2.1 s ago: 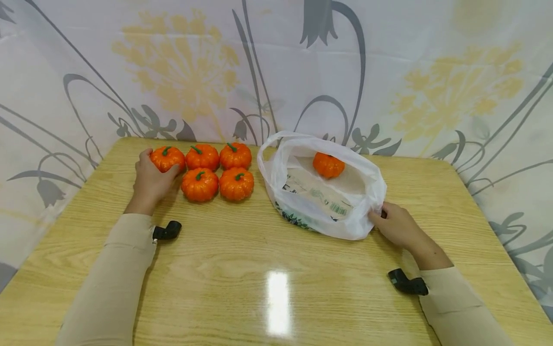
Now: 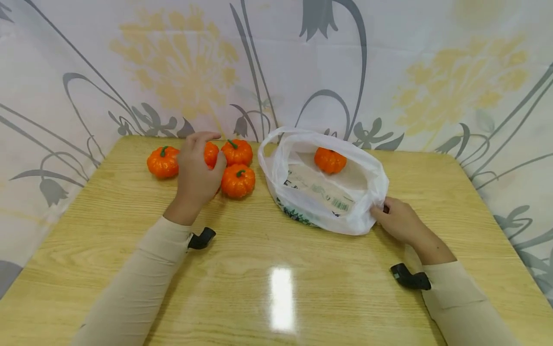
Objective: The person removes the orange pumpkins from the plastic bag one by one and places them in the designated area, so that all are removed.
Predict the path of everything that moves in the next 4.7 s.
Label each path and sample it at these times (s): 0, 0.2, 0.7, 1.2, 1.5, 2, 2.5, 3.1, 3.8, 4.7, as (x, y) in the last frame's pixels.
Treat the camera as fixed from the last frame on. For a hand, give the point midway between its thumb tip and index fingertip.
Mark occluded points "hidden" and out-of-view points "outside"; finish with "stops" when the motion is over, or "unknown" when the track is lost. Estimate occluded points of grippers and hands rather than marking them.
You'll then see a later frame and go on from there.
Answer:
small orange pumpkin: (330, 161) (330, 161) (330, 161) (330, 161) (330, 161) (330, 161) (330, 161) (339, 168) (334, 168) (332, 173)
white plastic bag: (326, 185) (326, 185) (326, 185) (329, 184) (334, 182) (332, 184) (327, 193) (327, 195) stops
left hand: (225, 146) (237, 145) (270, 146) (298, 147) (317, 151) (326, 163) (324, 167) (328, 170) (328, 175) (326, 178)
right hand: (372, 209) (371, 208) (372, 209) (374, 208) (394, 186) (377, 153) (356, 175) (370, 167) stops

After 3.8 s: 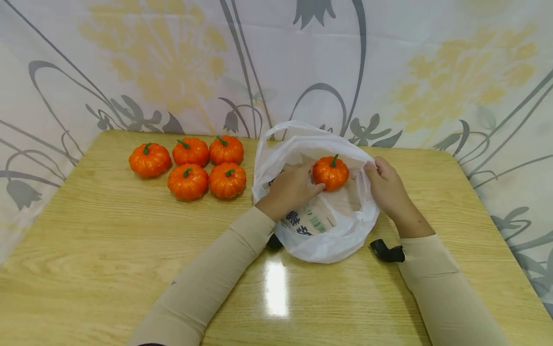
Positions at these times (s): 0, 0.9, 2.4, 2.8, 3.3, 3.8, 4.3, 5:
small orange pumpkin: (330, 173) (328, 178) (337, 162) (336, 156) (339, 151) (336, 146) (287, 151) (206, 163)
white plastic bag: (321, 200) (320, 203) (335, 196) (341, 191) (344, 192) (339, 191) stops
left hand: (323, 175) (322, 177) (327, 164) (325, 159) (325, 152) (320, 147) (281, 150) (209, 161)
right hand: (366, 167) (363, 168) (377, 163) (383, 162) (387, 153) (389, 150) (356, 164) (318, 192)

